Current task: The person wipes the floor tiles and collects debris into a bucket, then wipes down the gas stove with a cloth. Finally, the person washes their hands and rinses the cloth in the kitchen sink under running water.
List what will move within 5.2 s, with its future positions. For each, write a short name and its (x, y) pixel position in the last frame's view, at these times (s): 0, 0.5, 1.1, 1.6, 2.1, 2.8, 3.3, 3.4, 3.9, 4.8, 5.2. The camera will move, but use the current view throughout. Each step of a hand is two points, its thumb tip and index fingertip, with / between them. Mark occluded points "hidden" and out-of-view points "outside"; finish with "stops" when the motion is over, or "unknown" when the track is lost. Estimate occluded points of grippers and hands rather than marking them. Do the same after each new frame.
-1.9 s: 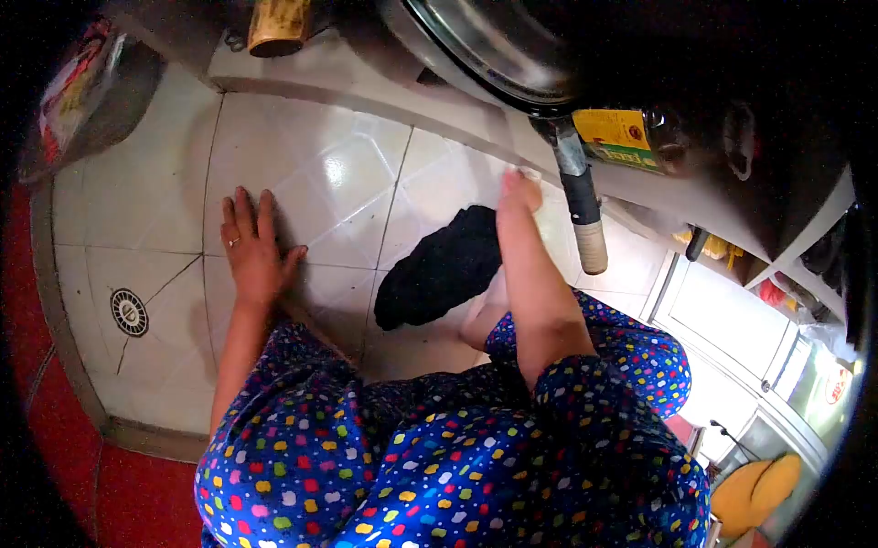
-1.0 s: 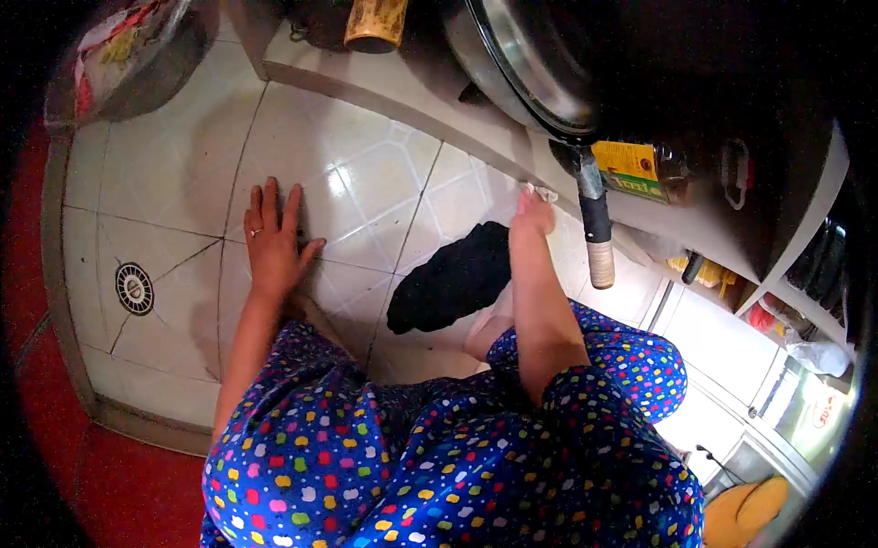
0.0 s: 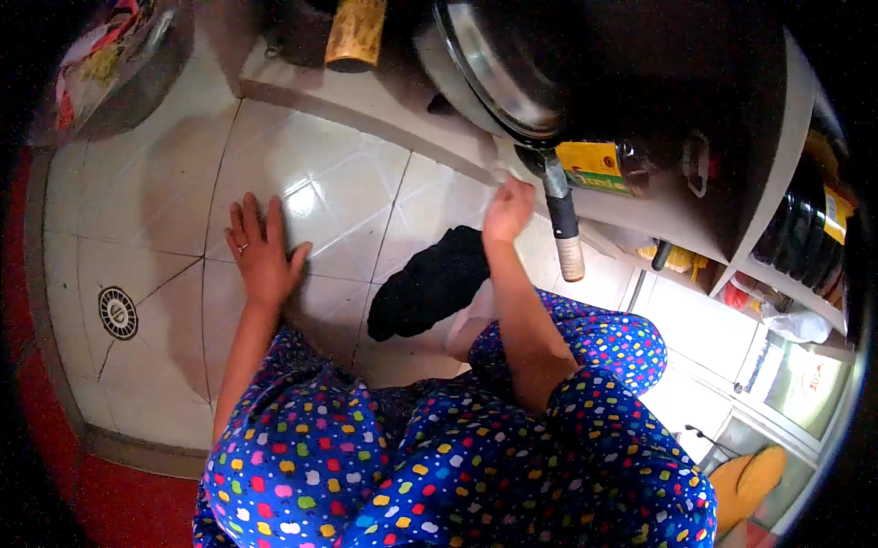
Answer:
crumpled white tissue: (502, 178) (491, 175) hidden hidden hidden (368, 83) (355, 68) (354, 64) (327, 79) (400, 151) (465, 183)
right hand: (509, 187)/(511, 177) (500, 189)/(501, 174) (491, 148)/(496, 135) (456, 134)/(456, 122) (453, 131)/(455, 128) (354, 100)/(380, 75) (348, 117)/(358, 78) (347, 125)/(350, 80) (330, 112)/(319, 84) (401, 145)/(413, 142) (473, 177)/(465, 184)

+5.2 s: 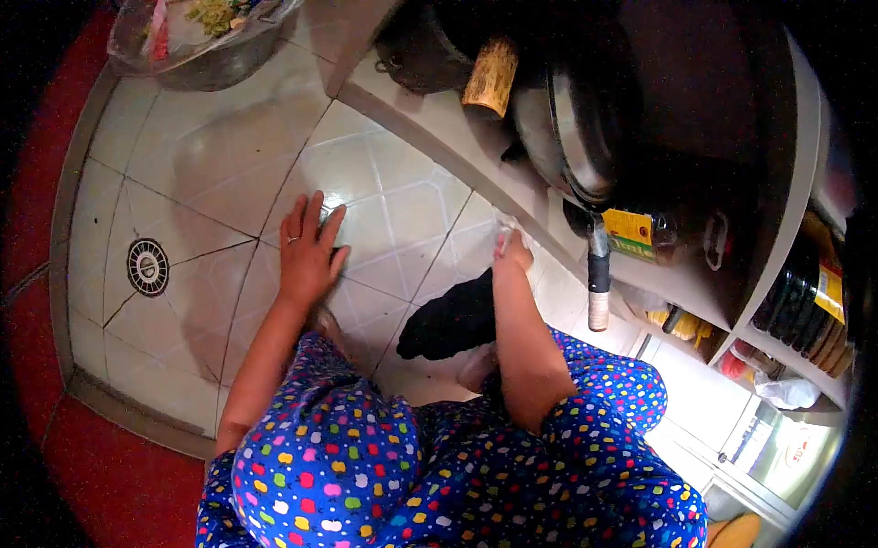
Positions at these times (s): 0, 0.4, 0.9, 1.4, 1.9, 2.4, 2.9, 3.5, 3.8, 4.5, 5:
crumpled white tissue: (508, 227) (447, 177) (483, 191) (362, 131) (358, 155) (324, 90) (341, 96) (337, 96) (366, 104) (344, 72) (343, 77)
left hand: (341, 248)/(340, 206) (343, 247)/(342, 208) (341, 249)/(339, 207) (326, 214)/(320, 185) (352, 182)/(343, 150) (315, 97)/(318, 85) (341, 102)/(337, 101) (339, 103)/(340, 104) (351, 97)/(345, 99) (354, 99)/(352, 91) (359, 102)/(361, 90)
right hand: (516, 223)/(506, 228) (456, 176)/(460, 173) (489, 185)/(488, 178) (370, 126)/(372, 116) (358, 166)/(355, 143) (395, 190)/(393, 174) (382, 187)/(381, 172) (393, 196)/(390, 182) (400, 193)/(397, 179) (412, 195)/(411, 180) (385, 187)/(383, 173)

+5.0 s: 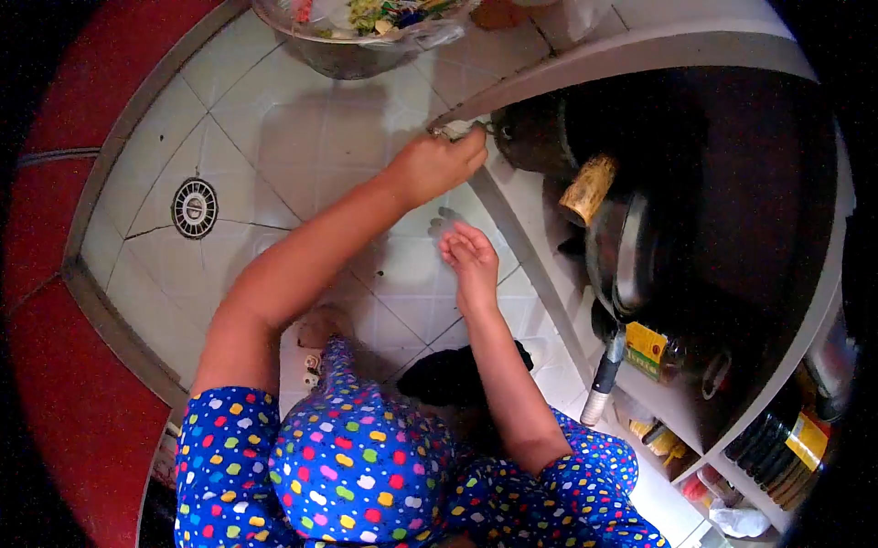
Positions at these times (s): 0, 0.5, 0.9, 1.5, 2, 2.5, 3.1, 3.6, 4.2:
crumpled white tissue: (458, 130) (454, 230) (451, 297) (465, 255) (442, 289) (425, 291) (392, 246) (396, 225) (351, 155)
left hand: (464, 158)/(469, 149) (390, 206)/(390, 196) (446, 292)/(452, 276) (399, 262)/(405, 253) (384, 268)/(388, 262) (333, 253)/(338, 244) (321, 242)/(325, 234) (326, 234)/(330, 225) (305, 225)/(307, 215)
right hand: (454, 239)/(455, 226) (466, 260)/(465, 248) (457, 295)/(454, 281) (474, 265)/(484, 258) (454, 295)/(461, 288) (439, 299)/(430, 296) (402, 260)/(385, 256) (420, 230)/(400, 223) (356, 169)/(345, 149)

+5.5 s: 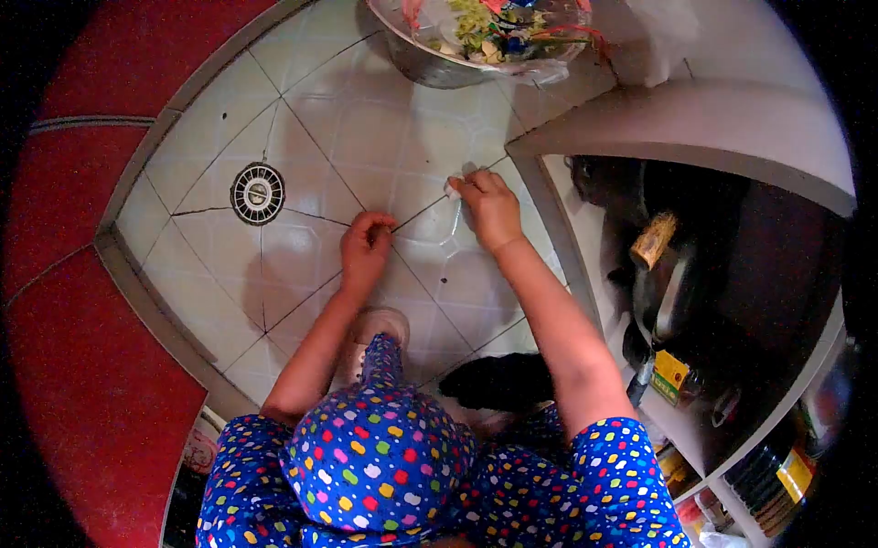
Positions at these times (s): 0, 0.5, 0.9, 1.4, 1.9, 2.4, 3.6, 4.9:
crumpled white tissue: (453, 189) (502, 210) (460, 232) (449, 258) (451, 266) (633, 5) outside hidden
left hand: (384, 230)/(388, 221) (377, 239)/(380, 232) (373, 243)/(377, 235) (335, 215)/(334, 207) (229, 118)/(224, 117) outside (316, 381)/(265, 365) outside
right hand: (464, 199)/(454, 185) (499, 227)/(496, 210) (471, 246)/(463, 229) (447, 275)/(441, 261) (447, 287)/(440, 277) (597, 15)/outside (466, 294)/(456, 270) outside

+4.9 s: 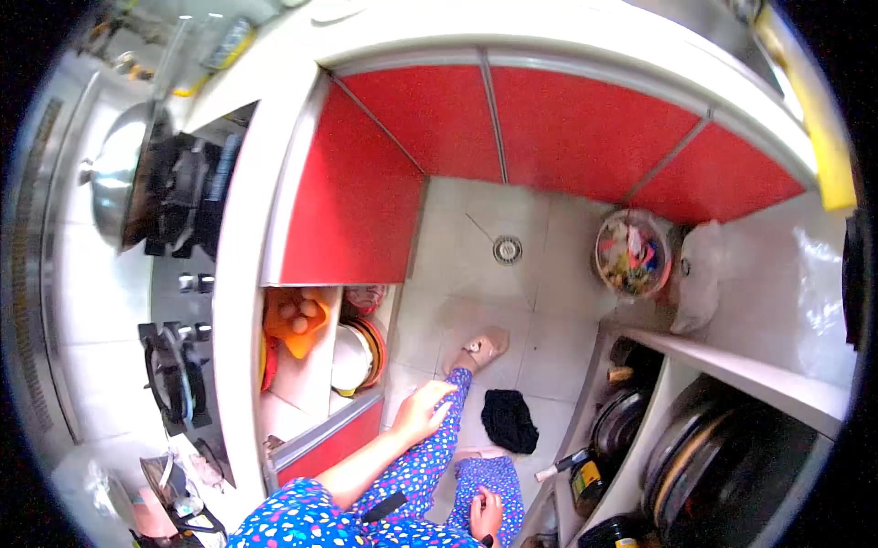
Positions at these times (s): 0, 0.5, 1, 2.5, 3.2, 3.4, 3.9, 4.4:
small pinkish-grey cloth: hidden (208, 479) (208, 479) (166, 438) (195, 460) (204, 465) (183, 386) (296, 37)
left hand: (446, 403)/(452, 388) (232, 344)/(199, 307) (218, 351)/(193, 315) (174, 436)/(157, 428) (225, 483)/(194, 461) (237, 488)/(205, 463) (225, 410)/(192, 375) (289, 63)/(295, 16)
right hand: (476, 497)/(480, 489) (429, 417)/(422, 400) (229, 327)/(206, 293) (199, 463)/(183, 446) (241, 511)/(222, 498) outside/(302, 536) (475, 506)/(453, 484) (361, 2)/(397, 16)

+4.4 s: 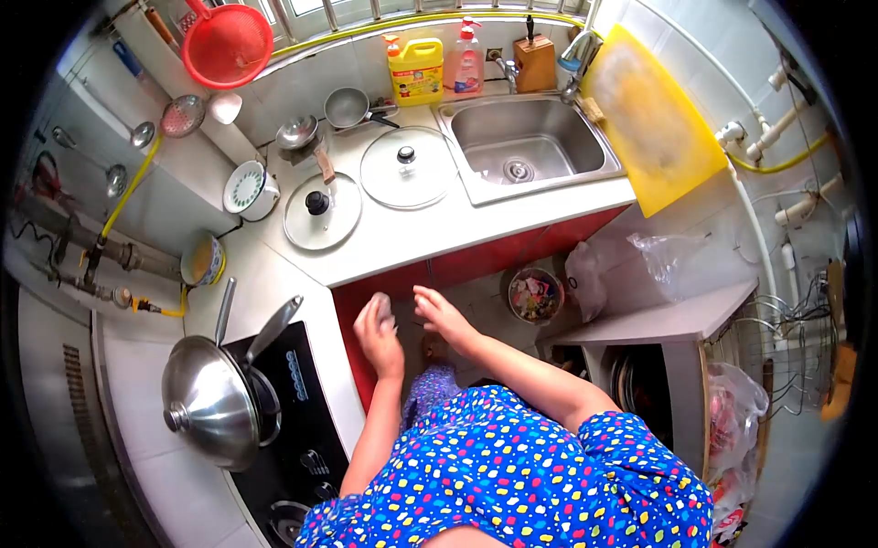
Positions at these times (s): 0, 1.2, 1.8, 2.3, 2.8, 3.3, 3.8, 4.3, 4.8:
small pinkish-grey cloth: (384, 314) (544, 199) (544, 151) (517, 138) (513, 150) (511, 173) (492, 159) (507, 169) (508, 132)
left hand: (384, 324)/(375, 302) (551, 238)/(562, 210) (540, 152)/(535, 148) (523, 76)/(528, 66) (508, 127)/(501, 116) (506, 157)/(508, 160) (500, 167)/(491, 151) (508, 161)/(504, 162) (519, 137)/(516, 133)
right hand: (420, 305)/(416, 292) (557, 244)/(553, 237) (577, 155)/(574, 149) (537, 143)/(533, 139) (524, 171)/(522, 169) (524, 183)/(529, 185) (528, 183)/(532, 184) (524, 111)/(521, 105) (487, 21)/(482, 14)

